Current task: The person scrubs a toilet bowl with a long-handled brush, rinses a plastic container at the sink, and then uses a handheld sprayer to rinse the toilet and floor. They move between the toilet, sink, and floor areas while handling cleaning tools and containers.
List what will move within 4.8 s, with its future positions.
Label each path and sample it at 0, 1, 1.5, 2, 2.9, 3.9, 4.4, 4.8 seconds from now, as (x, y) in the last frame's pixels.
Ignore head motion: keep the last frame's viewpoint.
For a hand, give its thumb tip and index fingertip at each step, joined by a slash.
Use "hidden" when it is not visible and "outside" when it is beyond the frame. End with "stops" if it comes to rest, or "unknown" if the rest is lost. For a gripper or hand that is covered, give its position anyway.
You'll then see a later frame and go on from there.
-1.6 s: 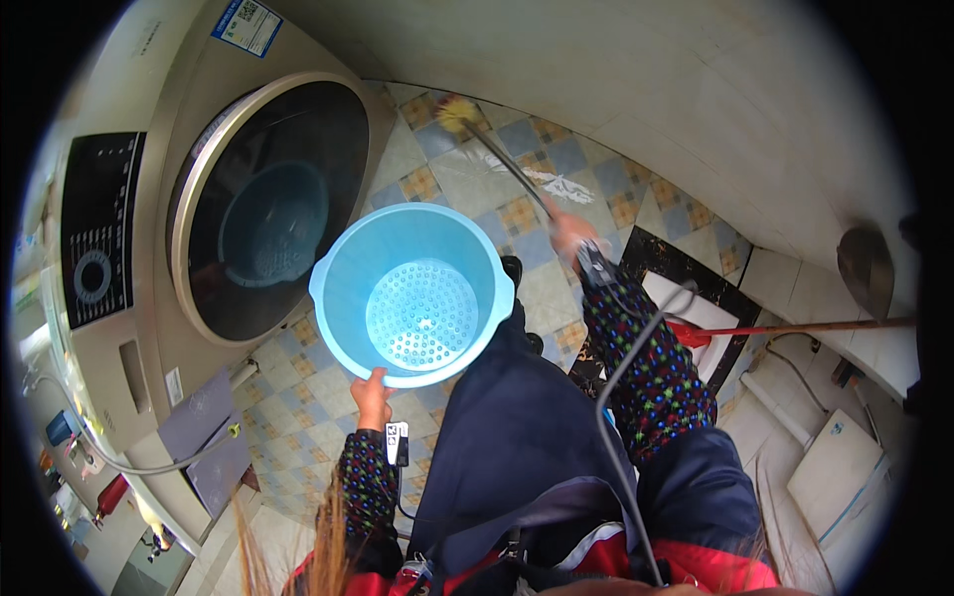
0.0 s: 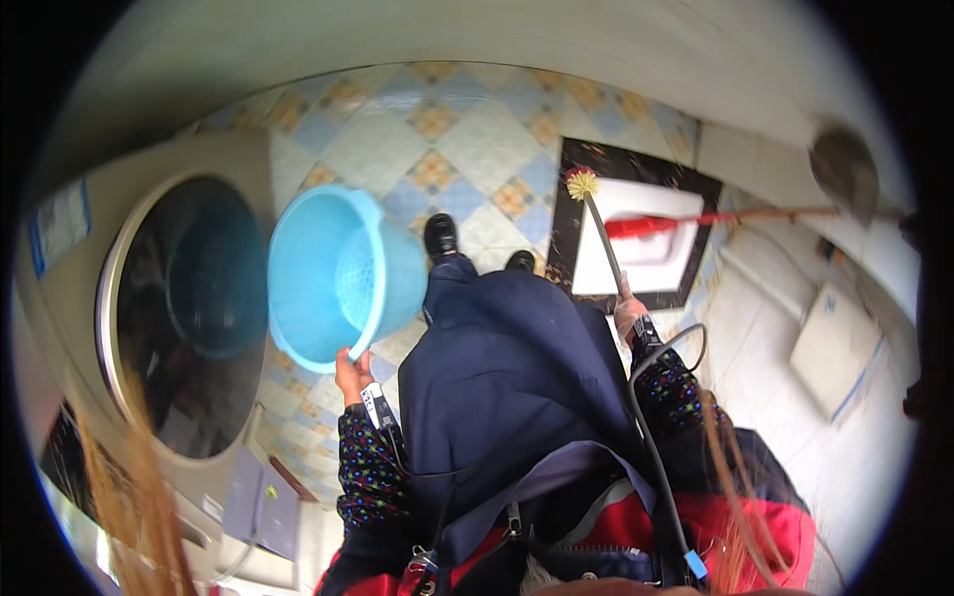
light blue perforated plastic basket: (343, 279) (413, 188) (355, 175) (347, 191) (394, 175) stops
toilet brush with yellow bristles: (604, 238) (537, 180) (617, 279) (625, 276) (614, 308) (552, 229) (574, 222) (572, 235)
red broom with wooden handle: (701, 219) (701, 219) (701, 219) (701, 219) (701, 219) (713, 185) (690, 314) (691, 267)
left hand: (342, 347)/(348, 346) (371, 284)/(366, 282) (335, 277)/(334, 272) (323, 279)/(318, 290) (458, 290)/(451, 290) (544, 308)/(529, 315) (565, 292)/(552, 300) (573, 287)/(563, 297)
right hand: (616, 303)/(603, 276) (563, 259)/(562, 228) (599, 351)/(621, 332) (602, 348)/(620, 330) (589, 355)/(595, 346) (784, 173)/(786, 165) (719, 371)/(720, 370) (730, 342)/(733, 322)

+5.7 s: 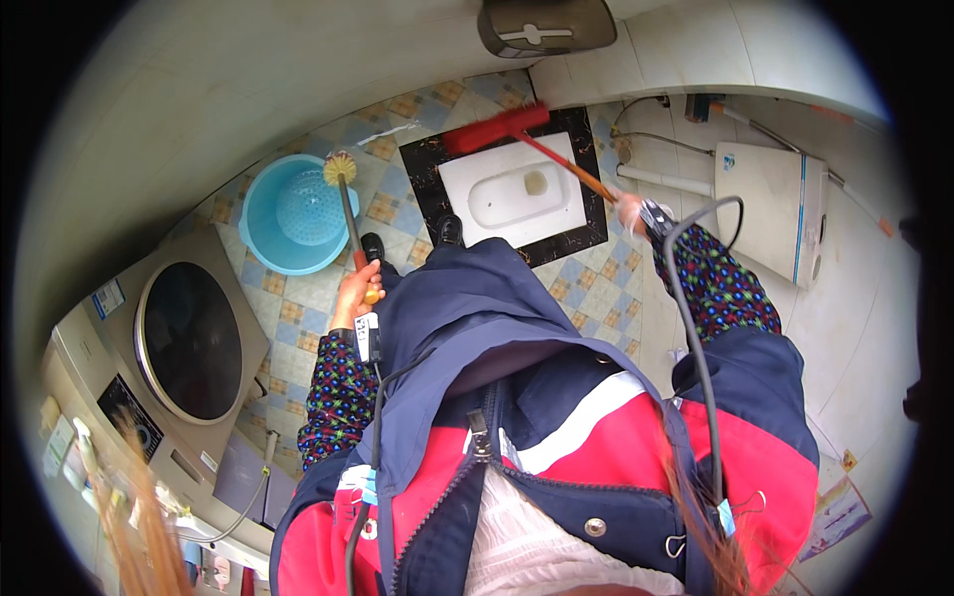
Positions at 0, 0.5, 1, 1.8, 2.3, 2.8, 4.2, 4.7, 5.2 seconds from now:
toilet brush with yellow bristles: (350, 223) (379, 217) (363, 213) (377, 211) (392, 204) (421, 209) (484, 181) (507, 195) (496, 220)
red broom with wooden handle: (574, 170) (569, 179) (496, 154) (552, 146) (575, 238) (625, 198) (527, 279) (589, 327) (597, 313)
left hand: (376, 260)/(375, 269) (394, 257)/(392, 266) (382, 252)/(377, 259) (390, 255)/(385, 265) (398, 251)/(393, 259) (412, 262)/(404, 270) (451, 219)/(440, 223) (457, 221)/(447, 219) (462, 255)/(451, 254)
right hand: (611, 197)/(606, 189) (607, 208)/(608, 214) (535, 193)/(533, 195) (591, 194)/(584, 182) (597, 274)/(593, 275) (610, 222)/(607, 227) (515, 311)/(496, 313) (546, 356)/(555, 352) (576, 309)/(570, 316)

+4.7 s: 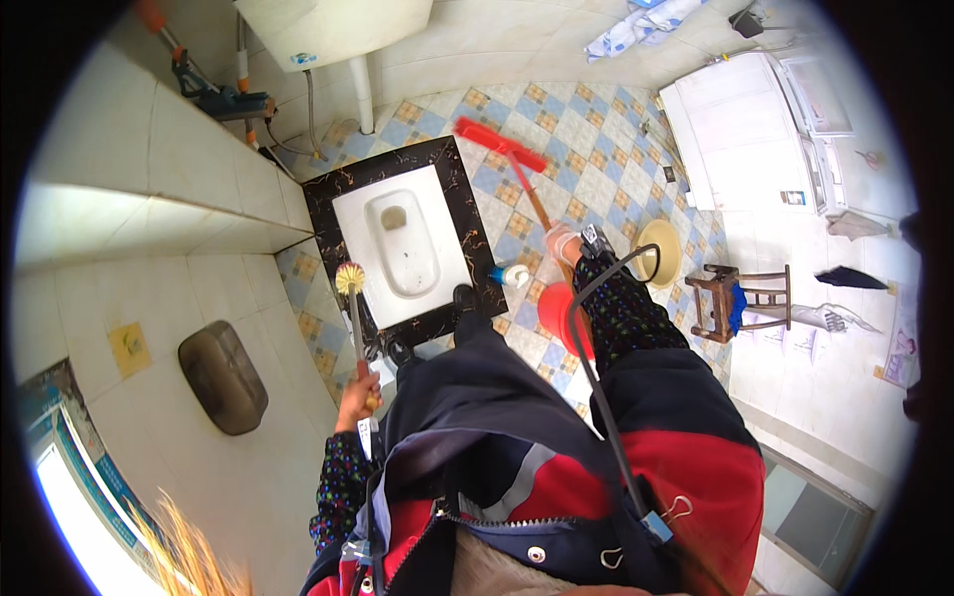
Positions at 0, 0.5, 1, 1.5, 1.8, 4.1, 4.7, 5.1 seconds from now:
toilet brush with yellow bristles: (356, 328) (386, 326) (374, 278) (378, 297) (392, 295) (367, 293) (367, 311) (363, 326)
red broom with wooden handle: (532, 198) (535, 168) (490, 267) (603, 222) (571, 260) (470, 320) (525, 217) (477, 189)
left hand: (373, 372)/(371, 379) (405, 366)/(403, 374) (392, 326)/(388, 333) (393, 342)/(389, 349) (405, 339)/(401, 346) (378, 335)/(373, 347) (378, 351)/(373, 361) (393, 367)/(389, 376)
right hand: (556, 255)/(556, 242) (526, 197)/(536, 201) (516, 287)/(508, 308) (593, 238)/(596, 237) (565, 287)/(566, 289) (485, 344)/(480, 358) (522, 252)/(523, 246) (462, 182)/(464, 180)

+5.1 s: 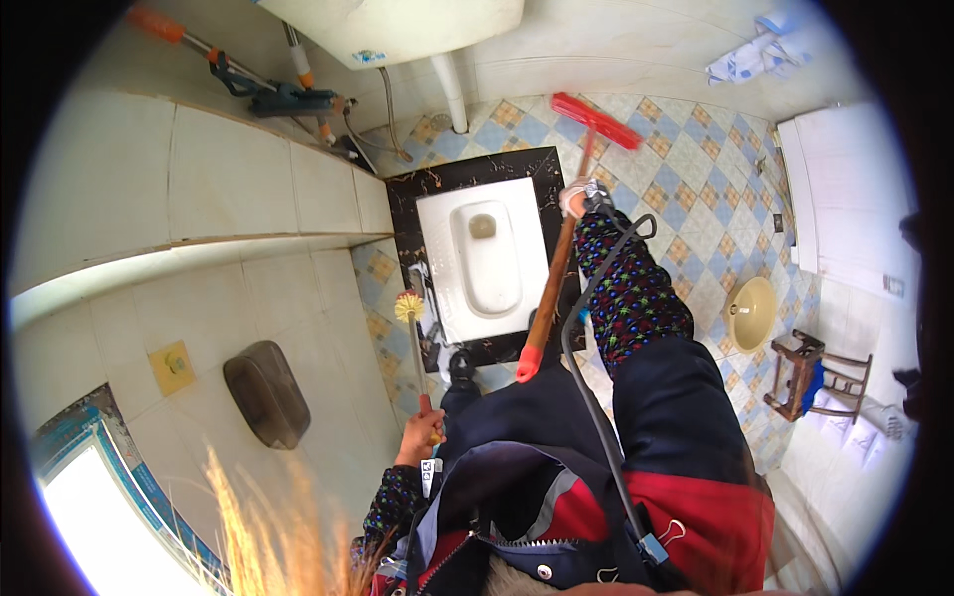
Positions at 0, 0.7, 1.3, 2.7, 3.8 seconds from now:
toilet brush with yellow bristles: (417, 359) (428, 318) (419, 348) (418, 348) (389, 291)
red broom with wooden handle: (571, 216) (587, 208) (554, 290) (539, 285) (687, 299)
left hand: (441, 409)/(435, 416) (455, 374)/(452, 382) (445, 388)/(443, 394) (441, 372)/(442, 382) (370, 322)/(378, 317)
right hand: (555, 205)/(558, 203) (611, 243)/(616, 243) (583, 317)/(583, 306) (607, 329)/(592, 300) (725, 363)/(733, 362)

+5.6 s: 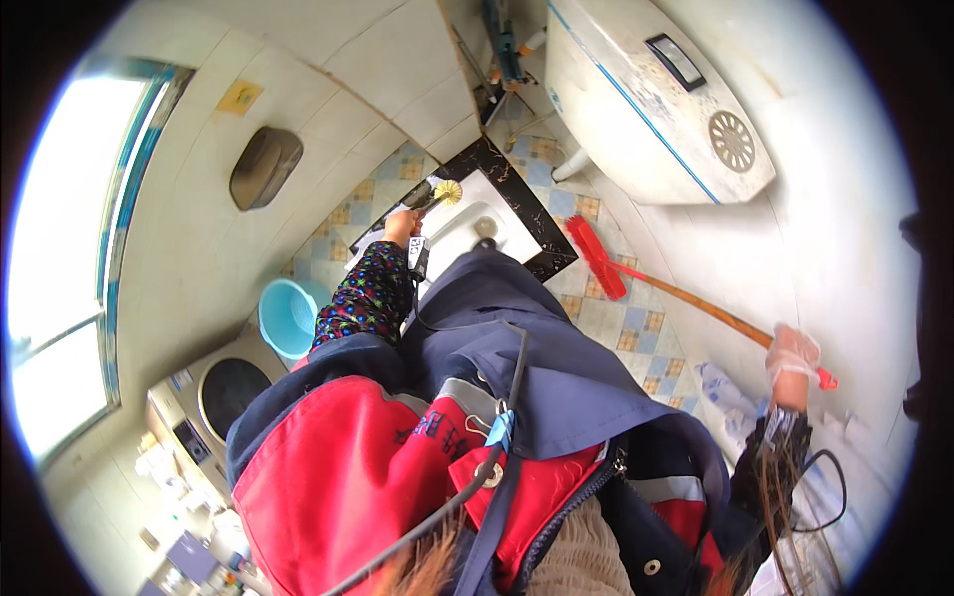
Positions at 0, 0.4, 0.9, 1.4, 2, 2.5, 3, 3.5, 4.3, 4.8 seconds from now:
toilet brush with yellow bristles: (426, 206) (402, 196) (395, 145) (393, 132) stops
red broom with wooden handle: (693, 301) (690, 296) (690, 292) (682, 281) (643, 300) (536, 317) (468, 174) (465, 103) (411, 197) (406, 241)
left hand: (415, 209)/(421, 213) (401, 204)/(401, 208) (389, 140)/(396, 143) (434, 196)/(432, 196) (686, 308)/(682, 287) (530, 369)/(516, 392) (420, 170)/(409, 194) (430, 41)/(425, 58) (321, 174)/(329, 198) (318, 252)/(329, 275)
right hand: (779, 347)/(776, 344) (817, 373)/(824, 371) (831, 380)/(840, 377) (835, 361)/(844, 349) (707, 283)/(691, 260) (545, 265)/(541, 280) (500, 155)/(504, 166) (485, 115)/(487, 122) (444, 188)/(446, 193) (441, 216)/(443, 222)

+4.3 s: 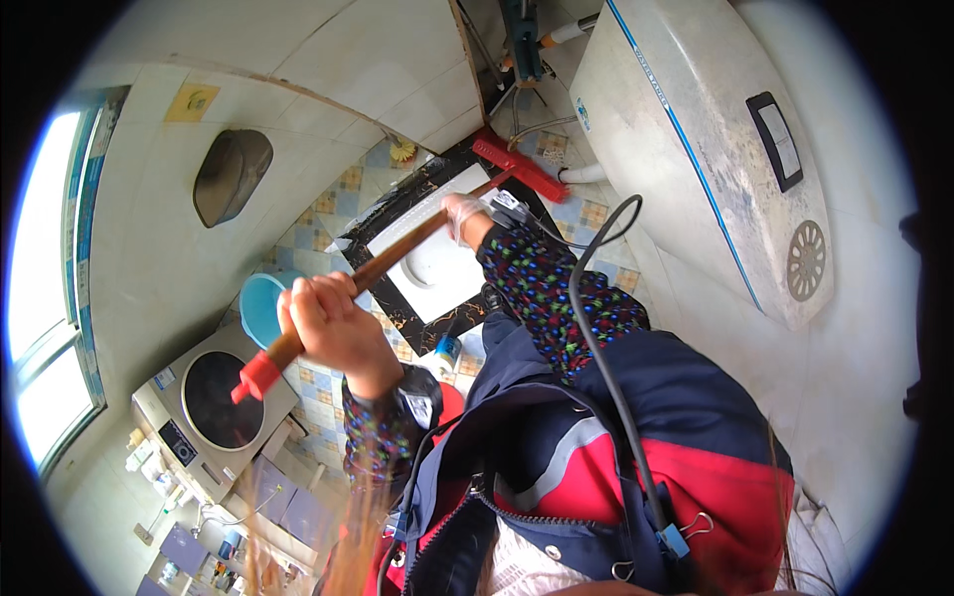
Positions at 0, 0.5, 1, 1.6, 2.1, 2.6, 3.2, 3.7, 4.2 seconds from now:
red broom with wooden handle: (408, 243) (405, 292) (392, 291) (363, 363) (402, 330) (423, 230) (482, 306) (655, 286) (550, 222)
left hand: (297, 281)/(315, 316) (312, 358)/(329, 382) (300, 384)/(308, 398) (290, 457)/(308, 478) (282, 407)/(291, 427) (291, 273)/(295, 304) (393, 354)/(404, 373) (723, 451)/(708, 433) (514, 213)/(513, 250)
right hand: (442, 202)/(445, 208) (440, 237)/(442, 242) (430, 231)/(430, 236) (373, 317)/(376, 321) (447, 269)/(447, 277) (446, 206)/(451, 217) (523, 269)/(522, 274) (627, 222)/(629, 234) (566, 203)/(563, 216)

